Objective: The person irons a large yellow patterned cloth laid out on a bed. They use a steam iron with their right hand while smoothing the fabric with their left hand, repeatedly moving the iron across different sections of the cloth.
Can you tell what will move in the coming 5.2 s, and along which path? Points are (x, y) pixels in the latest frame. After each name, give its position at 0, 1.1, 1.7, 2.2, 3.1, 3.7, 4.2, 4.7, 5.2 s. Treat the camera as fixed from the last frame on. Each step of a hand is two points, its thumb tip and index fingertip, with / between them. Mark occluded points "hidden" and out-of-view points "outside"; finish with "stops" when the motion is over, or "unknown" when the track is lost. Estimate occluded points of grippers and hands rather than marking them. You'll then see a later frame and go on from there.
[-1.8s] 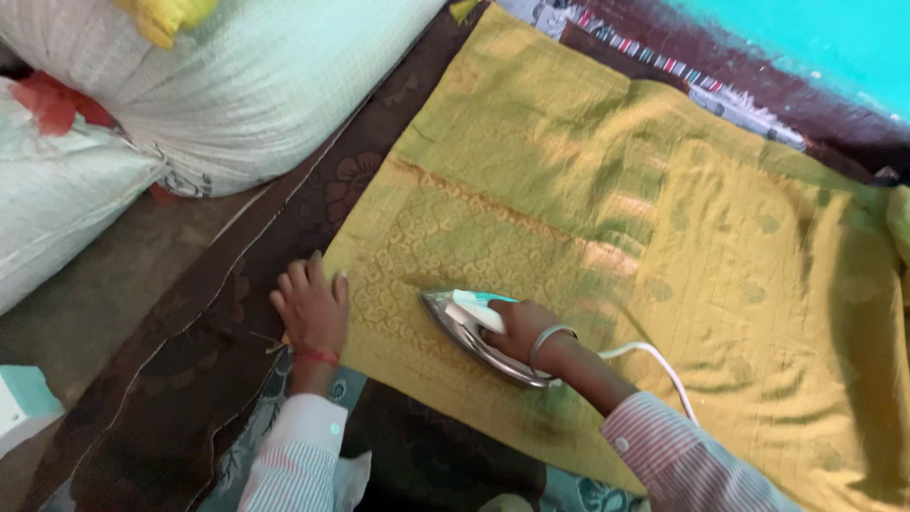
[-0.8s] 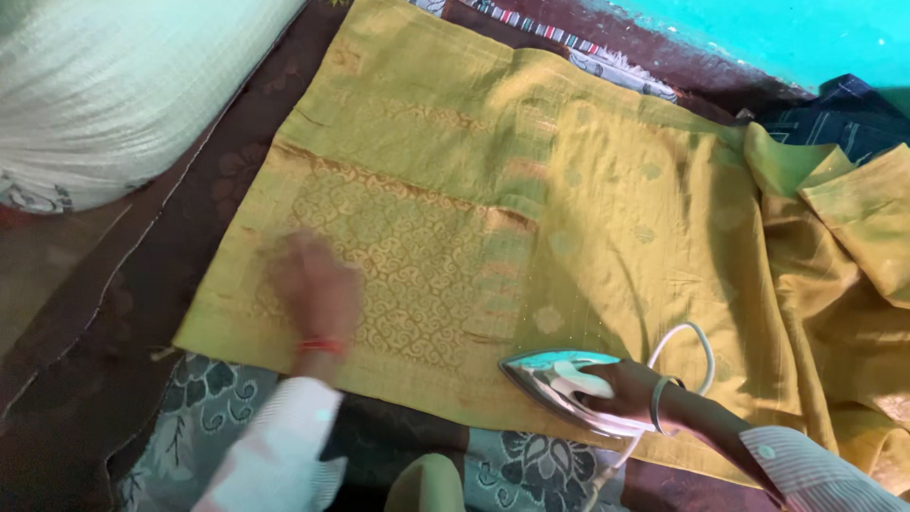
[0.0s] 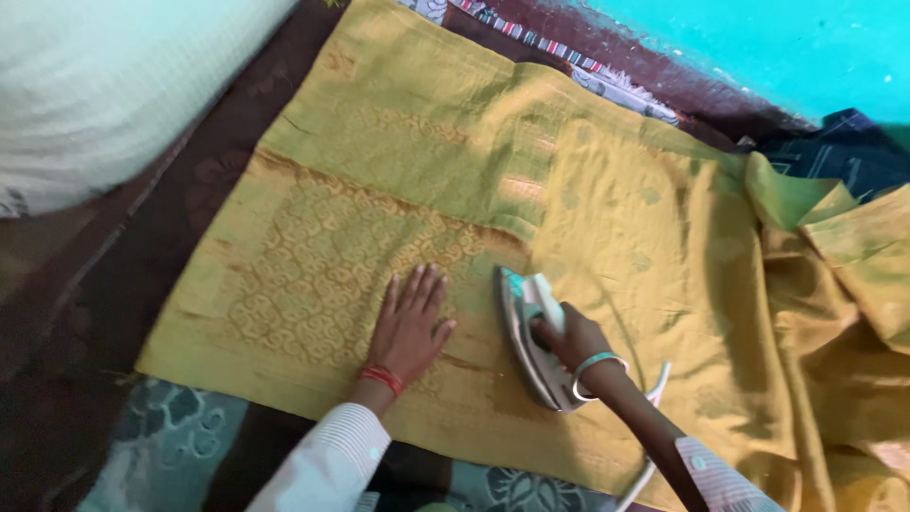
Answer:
white and teal corded iron: (540, 338) (616, 312) (527, 269) (526, 276) (544, 284) (542, 283) (542, 283) (550, 257) (536, 265)
left hand: (452, 321)/(441, 274) (526, 480)/(547, 437) (519, 485)/(542, 446) (485, 338)/(477, 292) (471, 309)/(457, 260) (470, 308)/(455, 258) (472, 308)/(457, 259) (477, 313)/(461, 264) (487, 264)/(478, 225)
right hand: (535, 322)/(552, 327) (626, 309)/(628, 286) (534, 252)/(541, 233) (535, 264)/(542, 242) (555, 266)/(567, 251) (554, 263)/(564, 251) (547, 260)/(548, 253) (556, 228)/(562, 224) (535, 240)/(541, 241)

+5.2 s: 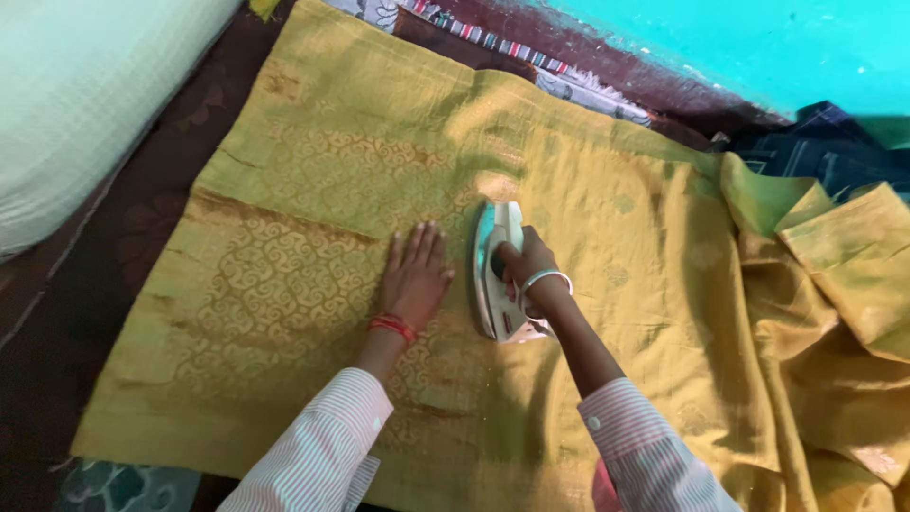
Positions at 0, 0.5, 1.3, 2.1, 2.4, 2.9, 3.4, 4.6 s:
white and teal corded iron: (503, 270) (508, 236) (516, 190) (502, 200) (497, 160) (496, 144) (513, 152) (628, 230)
left hand: (453, 270)/(442, 230) (447, 271)/(434, 232) (459, 242)/(444, 207) (443, 141)/(426, 105) (440, 130)/(417, 104) (438, 133)/(413, 98) (442, 124)/(417, 88) (577, 195)/(575, 154)
right hand: (500, 245)/(508, 244) (511, 208)/(515, 208) (521, 158)/(526, 162) (505, 166)/(513, 176) (503, 118)/(511, 125) (497, 103)/(507, 114) (516, 113)/(526, 123) (634, 201)/(653, 191)

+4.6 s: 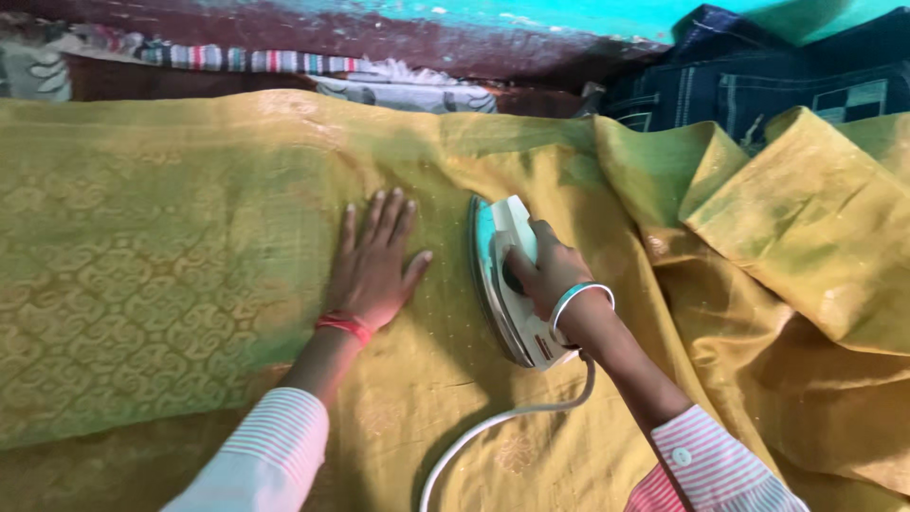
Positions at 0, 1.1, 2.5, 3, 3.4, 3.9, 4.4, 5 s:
white and teal corded iron: (515, 282) (554, 329) (581, 357) (612, 456) (615, 469) (636, 511) outside outside
left hand: (434, 252)/(414, 195) (427, 246)/(411, 193) (440, 259)/(429, 208) (517, 445)/(499, 376) outside outside (474, 492)/(450, 423) (487, 456)/(464, 398)
right hand: (509, 243)/(535, 215) (545, 306)/(566, 295) (576, 333)/(594, 305) (610, 432)/(631, 401) (619, 438)/(640, 409) (638, 493)/(658, 455) (626, 495)/(646, 459) outside

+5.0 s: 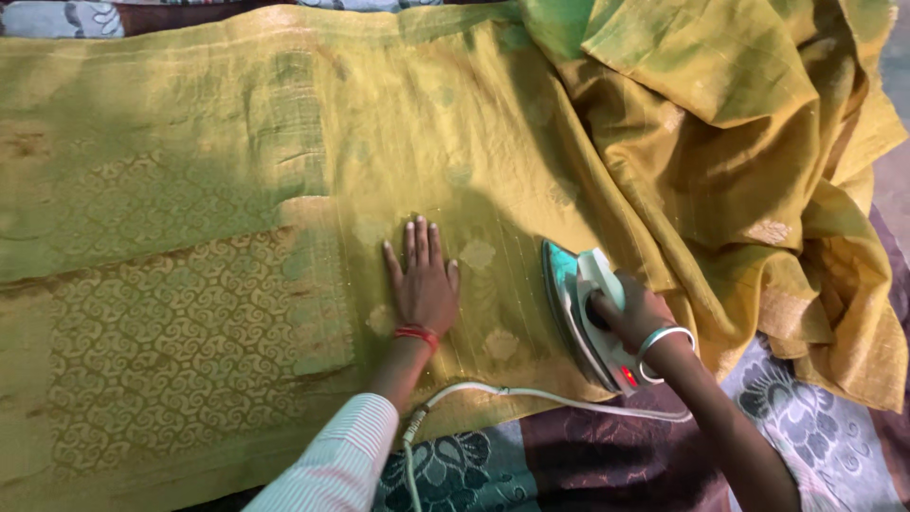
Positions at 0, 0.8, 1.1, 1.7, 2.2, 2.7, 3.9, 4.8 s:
white and teal corded iron: (594, 316) (595, 306) (491, 301) (447, 333) (379, 363) (320, 407) (122, 496) outside
left hand: (455, 262)/(430, 223) (395, 280)/(387, 225) (332, 346)/(306, 300) (287, 389)/(245, 351) (169, 434)/(110, 409) (86, 466)/(13, 453) outside outside
right hand: (593, 294)/(605, 284) (598, 309)/(594, 287) (500, 309)/(494, 266) (454, 331)/(456, 300) (380, 375)/(378, 335) (326, 418)/(320, 380) (110, 511)/(115, 461) outside/(31, 492)

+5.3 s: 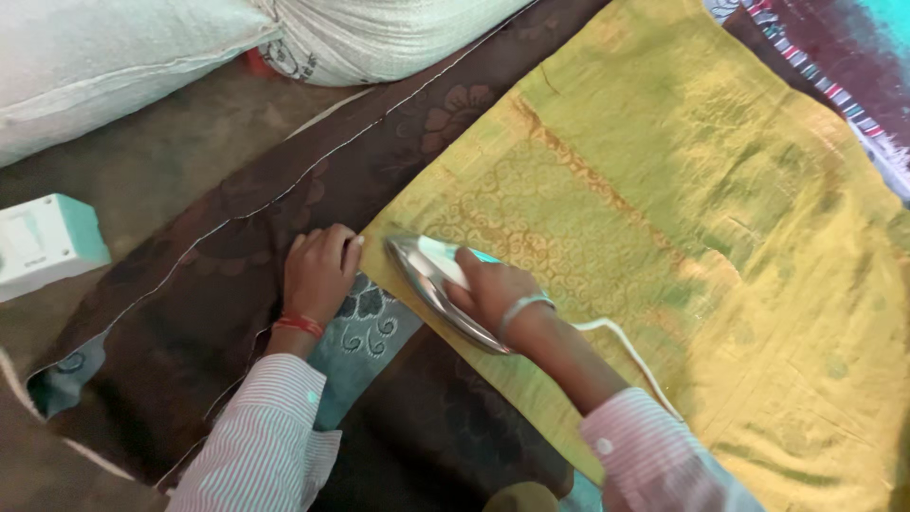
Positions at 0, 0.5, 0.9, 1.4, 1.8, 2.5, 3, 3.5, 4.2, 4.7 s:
white and teal corded iron: (451, 290) (453, 309) (462, 310) (503, 302) (554, 295) (598, 281) (643, 282) (678, 293) (724, 290) (729, 281)
left hand: (361, 237)/(352, 240) (348, 229)/(340, 217) (347, 231)/(343, 226) (395, 236)/(377, 194) (481, 270)/(454, 224) (491, 259)/(463, 217) (492, 268)/(465, 219) (576, 295)/(575, 244) (650, 295)/(653, 248) (647, 297)/(652, 251)
right hand: (451, 285)/(466, 265) (444, 307)/(460, 283) (441, 309)/(460, 287) (507, 293)/(525, 269) (559, 288)/(577, 273) (605, 268)/(625, 260) (657, 259)/(677, 252) (690, 269)/(712, 275) (739, 262)/(764, 278) (750, 244)/(774, 262)

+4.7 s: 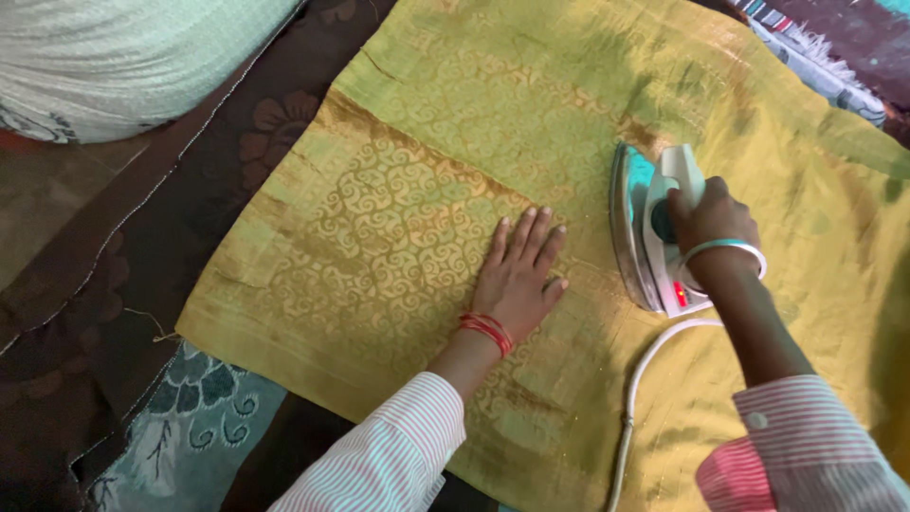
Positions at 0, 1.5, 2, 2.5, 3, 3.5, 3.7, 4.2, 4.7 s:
white and teal corded iron: (660, 229) (434, 151) (409, 140) (434, 156) (501, 195) (550, 247) (581, 248) (628, 250) (653, 258)
left hand: (564, 279)/(558, 223) (315, 193)/(284, 154) (307, 189)/(276, 154) (299, 191)/(271, 154) (300, 189)/(271, 153) (419, 216)/(400, 168) (478, 248)/(465, 192) stops
right hand: (673, 183)/(706, 195) (418, 120)/(453, 111) (383, 108)/(418, 97) (414, 126)/(441, 113) (491, 169)/(519, 155) (550, 216)/(579, 204) (584, 208)/(614, 211) (632, 210)/(663, 219) (666, 217)/(697, 230)

